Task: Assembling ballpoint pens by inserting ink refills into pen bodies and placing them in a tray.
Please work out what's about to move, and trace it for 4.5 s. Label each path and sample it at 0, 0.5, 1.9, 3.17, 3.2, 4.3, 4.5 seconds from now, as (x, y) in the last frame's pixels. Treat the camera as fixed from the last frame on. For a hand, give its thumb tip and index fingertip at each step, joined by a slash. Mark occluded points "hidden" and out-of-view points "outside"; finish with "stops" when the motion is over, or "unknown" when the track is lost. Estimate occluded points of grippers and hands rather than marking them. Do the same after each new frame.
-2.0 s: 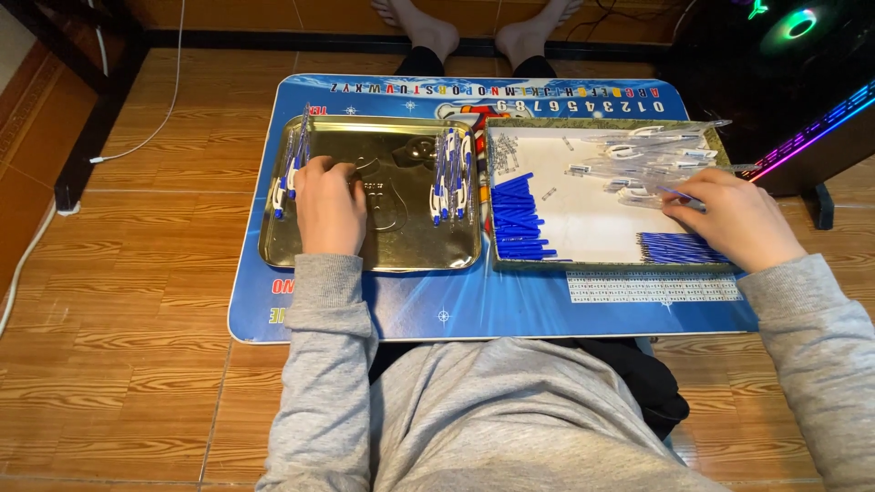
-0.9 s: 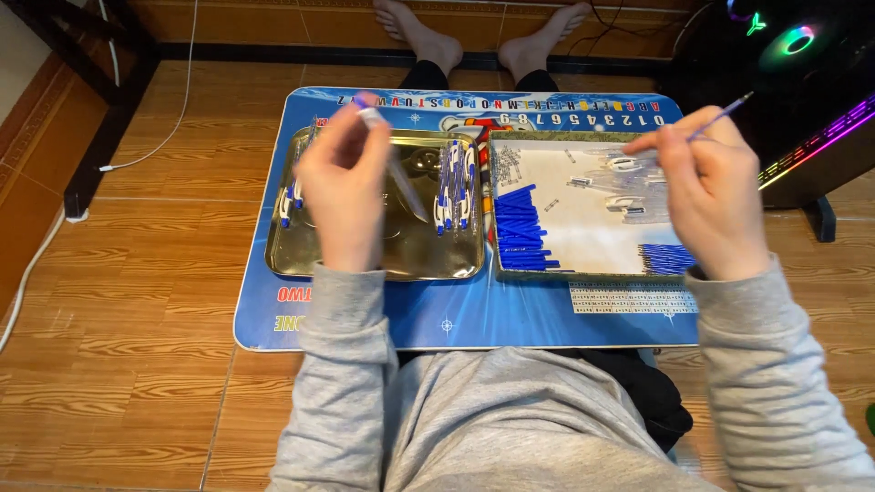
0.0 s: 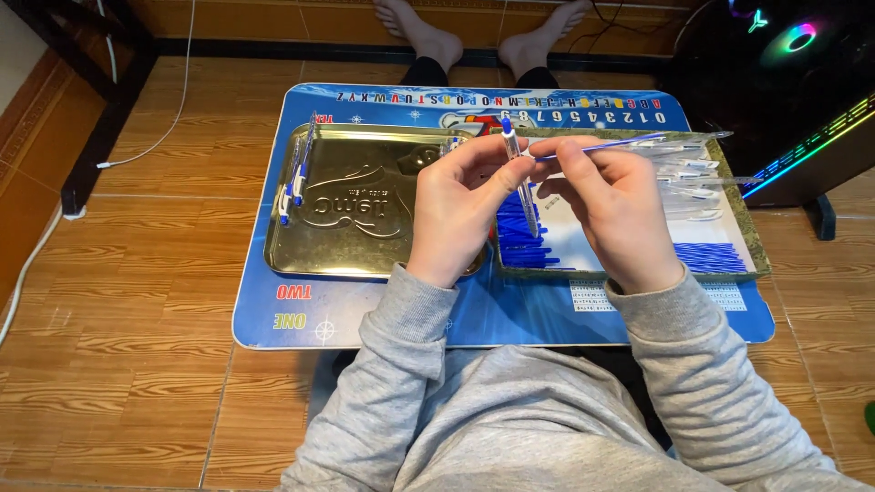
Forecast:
thin blue ink refill: (602, 146) (577, 137) (538, 220) (800, 14) (811, 10) (675, 145) (678, 144)
clear pen body with white clip: (521, 178) (517, 172) (488, 161) (671, 32) (686, 23) (668, 141) (671, 142)
thin blue ink refill: hidden hidden hidden (557, 128) (560, 125) (524, 105) (524, 105)
blue plastic pen plunger: (507, 127) (537, 144) (524, 244) hidden hidden hidden hidden
left hand: (524, 170)/(521, 144) (533, 179)/(524, 157) (493, 153)/(498, 142) (511, 177)/(516, 163) (511, 177)/(516, 163) (486, 166)/(497, 153) (488, 165)/(497, 154)
right hand: (566, 150)/(536, 151) (538, 149)/(522, 140) (533, 248)/(529, 238) (726, 8)/(713, 7) outside/(737, 2) (669, 162)/(682, 142) (662, 164)/(679, 143)

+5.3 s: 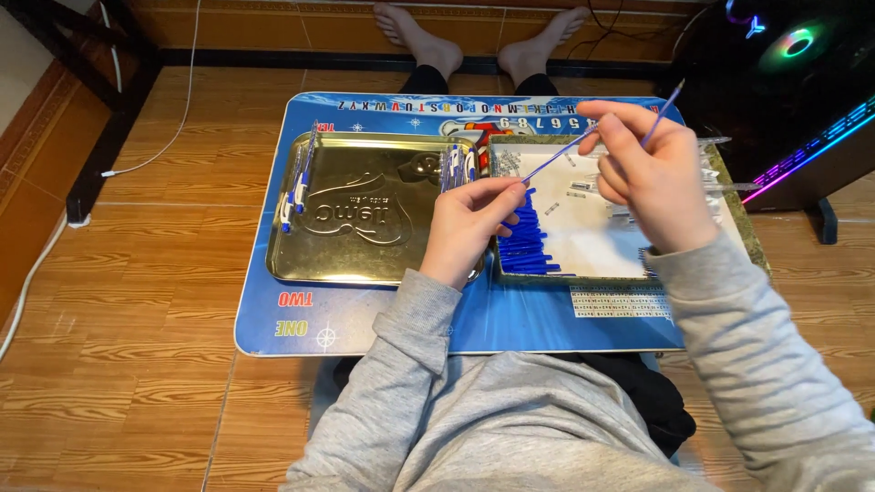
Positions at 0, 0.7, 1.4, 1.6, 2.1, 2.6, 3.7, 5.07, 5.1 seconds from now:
thin blue ink refill: (662, 113) (607, 103) (561, 95) (583, 115) (705, 184) (713, 219) (675, 177) (561, 174) (567, 170)
clear pen body with white clip: hidden hidden hidden hidden (295, 177) (306, 163) (321, 183) (491, 193) (494, 193)
thin blue ink refill: (561, 153) (531, 131) (508, 123) (531, 129) (670, 208) (688, 248) hidden hidden hidden
left hand: (521, 190)/(520, 182) (502, 187)/(502, 180) (489, 182)/(501, 180) (512, 189)/(523, 185) (464, 180)/(473, 163) (345, 189)/(335, 173) (314, 208)/(307, 191) (496, 177)/(485, 143) (496, 178)/(486, 144)
right hand: (608, 120)/(583, 101) (498, 157)/(501, 157) (526, 113)/(505, 125) (533, 133)/(526, 132) (684, 218)/(686, 211) (701, 253)/(701, 247) (652, 204)/(644, 202) (533, 171)/(507, 168) (539, 168)/(511, 168)

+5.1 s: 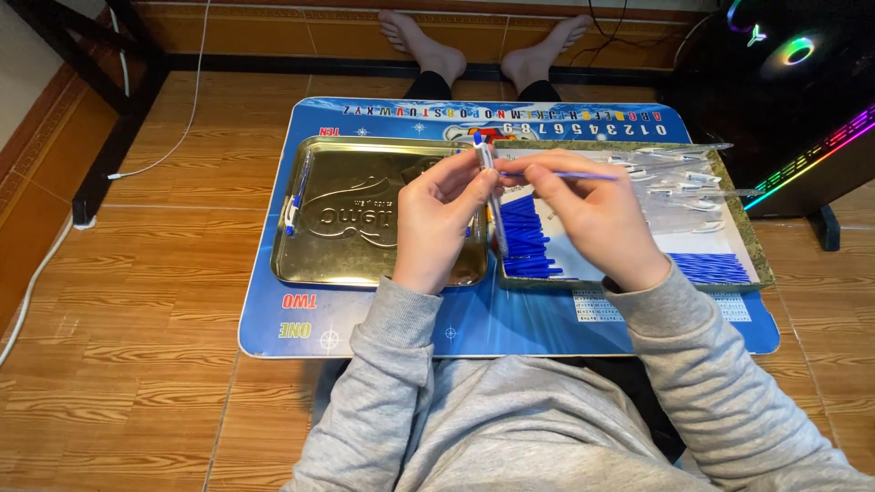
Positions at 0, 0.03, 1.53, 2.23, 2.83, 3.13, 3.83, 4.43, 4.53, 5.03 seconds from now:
thin blue ink refill: (561, 175) (567, 171) (552, 191) (537, 226) (587, 168) (664, 120) (825, 43) (669, 167) (666, 170) (686, 173)
clear pen body with white clip: (492, 194) (495, 194) (492, 183) (463, 165) (495, 160) (558, 135) (702, 44) (680, 157) stops
blue plastic pen plunger: (479, 139) (480, 139) (519, 208) (523, 235) hidden hidden hidden hidden hidden hidden
left hand: (497, 178)/(486, 144) (497, 179)/(486, 146) (492, 179)/(498, 172) (467, 159)/(468, 142) (456, 145)/(438, 126) (487, 163)/(485, 150) (478, 176)/(486, 168) (470, 177)/(477, 171) stops
right hand: (533, 172)/(508, 169) (539, 169)/(511, 169) (530, 220)/(525, 204) (532, 240)/(524, 229) (551, 175)/(524, 165) (602, 125)/(589, 109) (760, 33)/(737, 14) (656, 190)/(662, 174) (653, 194)/(661, 180) (670, 200)/(683, 185)

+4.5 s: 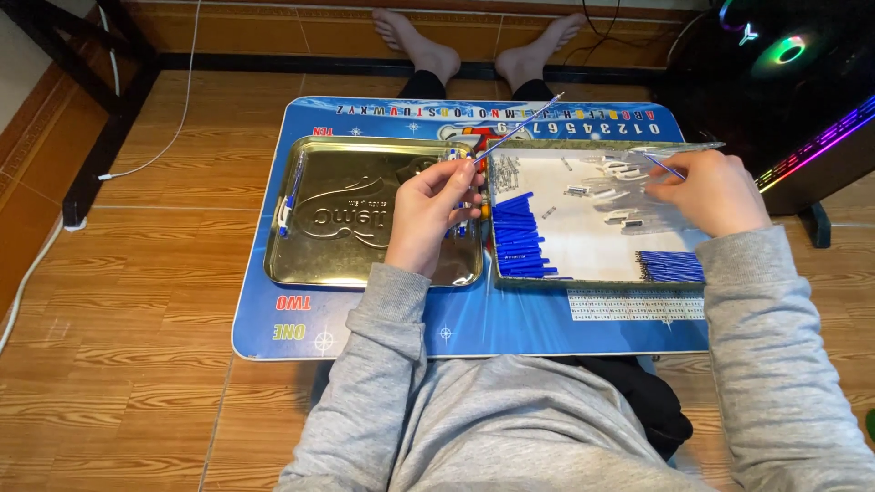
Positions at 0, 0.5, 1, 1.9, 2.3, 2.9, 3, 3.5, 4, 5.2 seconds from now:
thin blue ink refill: (664, 165) (685, 169) (640, 129) (522, 133) (521, 137) (564, 93) (591, 104) (665, 224) (678, 233) (679, 167)
thin blue ink refill: (518, 127) (515, 127) (539, 149) (512, 128) (514, 130) (514, 118) (545, 132) (662, 240) (678, 254) hidden
left hand: (469, 171)/(477, 164) (467, 170)/(475, 166) (488, 176)/(491, 174) (478, 175)/(479, 172) (479, 178)/(480, 175) (494, 181)/(500, 188) (498, 186)/(505, 191) (494, 191)/(506, 197) (481, 188)/(495, 192) (362, 197)/(327, 178)
right hand: (652, 190)/(660, 176) (669, 196)/(682, 181) (602, 130)/(579, 110) (497, 155)/(497, 160) (497, 162)/(496, 165) (515, 110)/(510, 109) (544, 137)/(544, 131) (664, 245)/(661, 237) (675, 256)/(674, 247) (658, 179)/(653, 188)

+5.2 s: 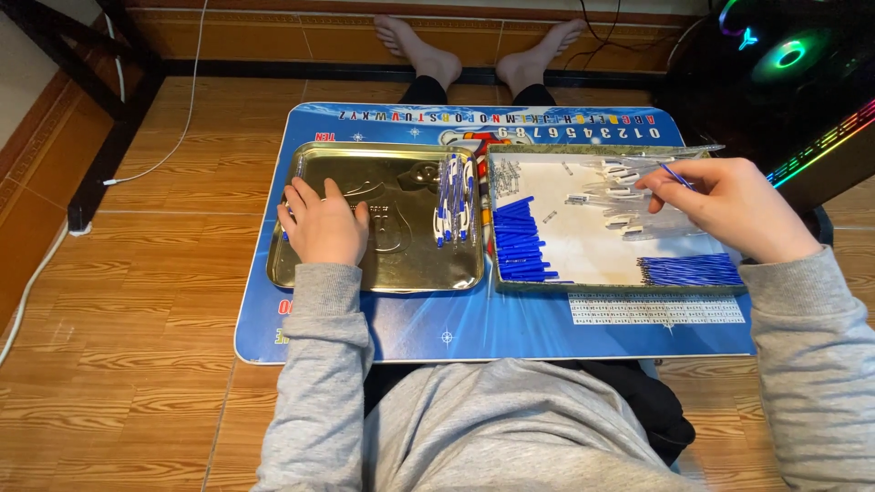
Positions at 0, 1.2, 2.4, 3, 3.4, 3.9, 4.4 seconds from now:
thin blue ink refill: (674, 175) (647, 160) (616, 209) (602, 180) (588, 163) (683, 100) (527, 204)
clear pen body with white clip: (293, 198) (548, 187) (533, 208) (535, 208) (530, 195) (527, 200) (500, 183)
blue plastic pen plunger: hidden (612, 170) (490, 160) (533, 170) (549, 169) (589, 137) (516, 210)
left hand: (360, 206)/(326, 187) (528, 201)/(538, 181) (522, 189)/(510, 177) (547, 214)/(533, 187) (543, 206)/(528, 188) (530, 205)/(532, 199) (504, 189)/(509, 185)
right hand: (653, 187)/(649, 196) (610, 173)/(584, 162) (561, 191)/(540, 184) (577, 178)/(552, 180) (563, 177)/(541, 165) (616, 122)/(592, 118) (520, 233)/(518, 224)

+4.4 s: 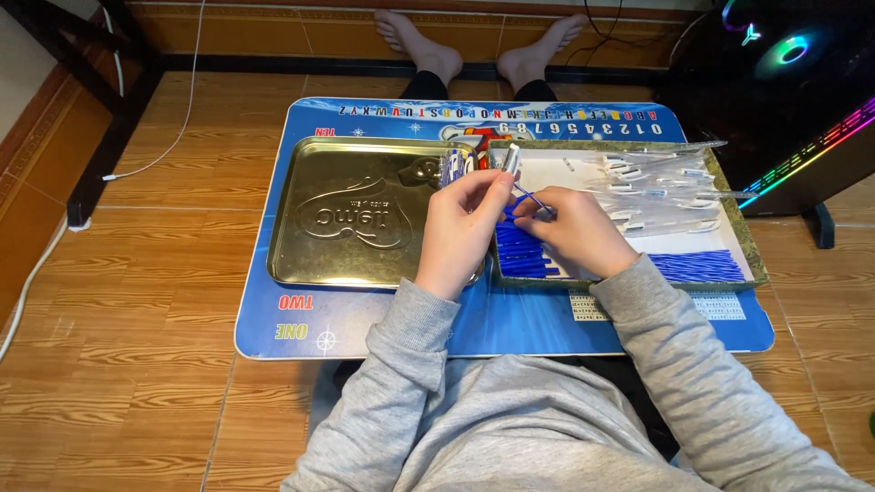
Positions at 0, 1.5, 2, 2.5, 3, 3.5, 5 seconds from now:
thin blue ink refill: (530, 198) hidden hidden hidden (613, 78) (638, 47) (641, 124)
clear pen body with white clip: (505, 175) (498, 210) (501, 211) (495, 186) (525, 116) (582, 69) (684, 145)
thin blue ink refill: hidden hidden hidden hidden hidden (492, 123) (502, 103)
left hand: (508, 182)/(512, 179) (488, 182)/(476, 155) (496, 183)/(480, 160) (445, 144)/(445, 140) (457, 132)/(461, 125) (465, 138)/(478, 136) (448, 132)/(458, 136)

